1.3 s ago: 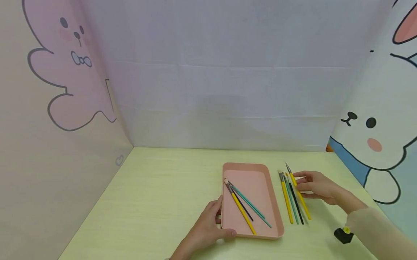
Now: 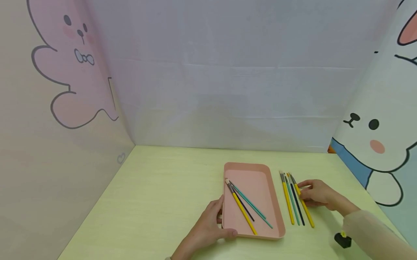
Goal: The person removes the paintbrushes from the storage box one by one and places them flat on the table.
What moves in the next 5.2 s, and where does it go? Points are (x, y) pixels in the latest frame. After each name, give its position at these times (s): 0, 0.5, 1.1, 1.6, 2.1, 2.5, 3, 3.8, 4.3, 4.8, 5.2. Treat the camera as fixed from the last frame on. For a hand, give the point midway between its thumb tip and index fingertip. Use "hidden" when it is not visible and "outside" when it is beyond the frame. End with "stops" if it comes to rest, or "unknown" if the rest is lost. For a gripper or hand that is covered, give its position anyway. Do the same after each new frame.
yellow paintbrush: (302, 201) (299, 200) (299, 199) (295, 194) stops
right hand: (298, 191) (296, 190) (291, 180) (270, 176) (253, 177) (244, 179) (241, 187) (241, 191) stops

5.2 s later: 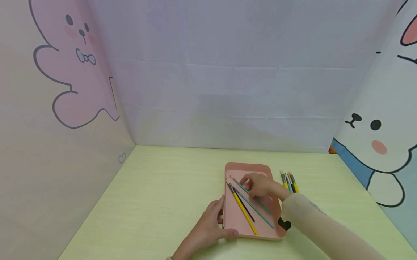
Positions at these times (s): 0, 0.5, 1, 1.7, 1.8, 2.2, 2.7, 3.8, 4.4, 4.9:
thin teal paintbrush: (251, 195) (254, 188) (269, 180) (299, 185) (302, 186) (308, 196) (307, 199) (303, 198) stops
right hand: (245, 191) (248, 183) (265, 175) (295, 177) (298, 178) (303, 187) (301, 192) (299, 186) (271, 176) (249, 180)

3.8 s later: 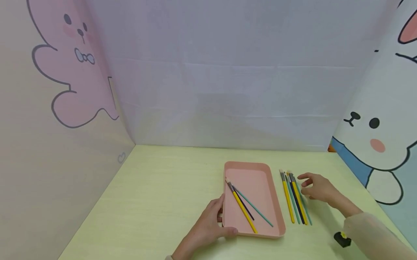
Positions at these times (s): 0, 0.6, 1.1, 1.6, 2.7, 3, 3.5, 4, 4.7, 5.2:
long teal paintbrush: (251, 204) (251, 204) (251, 204) (251, 204) (251, 204) (252, 202) (251, 200) (254, 193) (271, 183) (289, 184)
right hand: (298, 185) (269, 175) (248, 179) (243, 190) (244, 198) (243, 196) (245, 195) (247, 185) (264, 177) (286, 177)

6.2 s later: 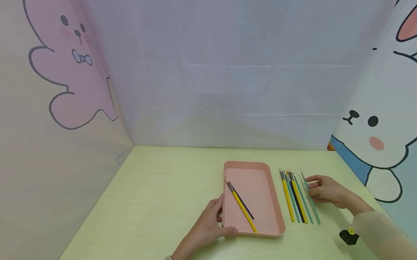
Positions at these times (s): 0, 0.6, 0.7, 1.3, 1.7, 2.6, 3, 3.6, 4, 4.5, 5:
right hand: (306, 186) (304, 189) (304, 189) (302, 189) (301, 187) (272, 176) (250, 178) (236, 186) (236, 189) stops

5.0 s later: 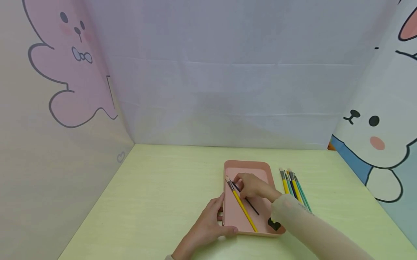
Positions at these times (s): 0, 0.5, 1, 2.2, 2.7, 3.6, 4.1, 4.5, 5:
thin black paintbrush: (244, 196) (247, 192) (255, 183) (304, 183) (309, 190) (310, 198) (309, 197) stops
right hand: (237, 191) (240, 186) (248, 175) (300, 174) (305, 182) (305, 190) (304, 190) (300, 182) (270, 179)

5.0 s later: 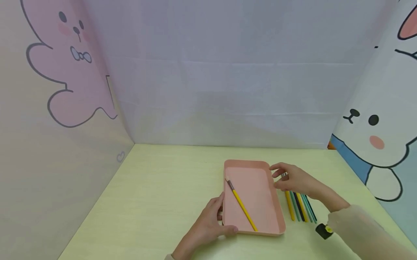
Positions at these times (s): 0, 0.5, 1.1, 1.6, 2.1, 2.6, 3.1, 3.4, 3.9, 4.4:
yellow paintbrush with white bristles: (241, 204) (241, 204) (241, 204) (242, 203) (244, 203) (249, 190) (272, 184) (289, 183) (306, 185) (312, 191)
right hand: (269, 179) (247, 190) (237, 195) (235, 196) (236, 194) (242, 179) (265, 172) (281, 172) (300, 172) (306, 179)

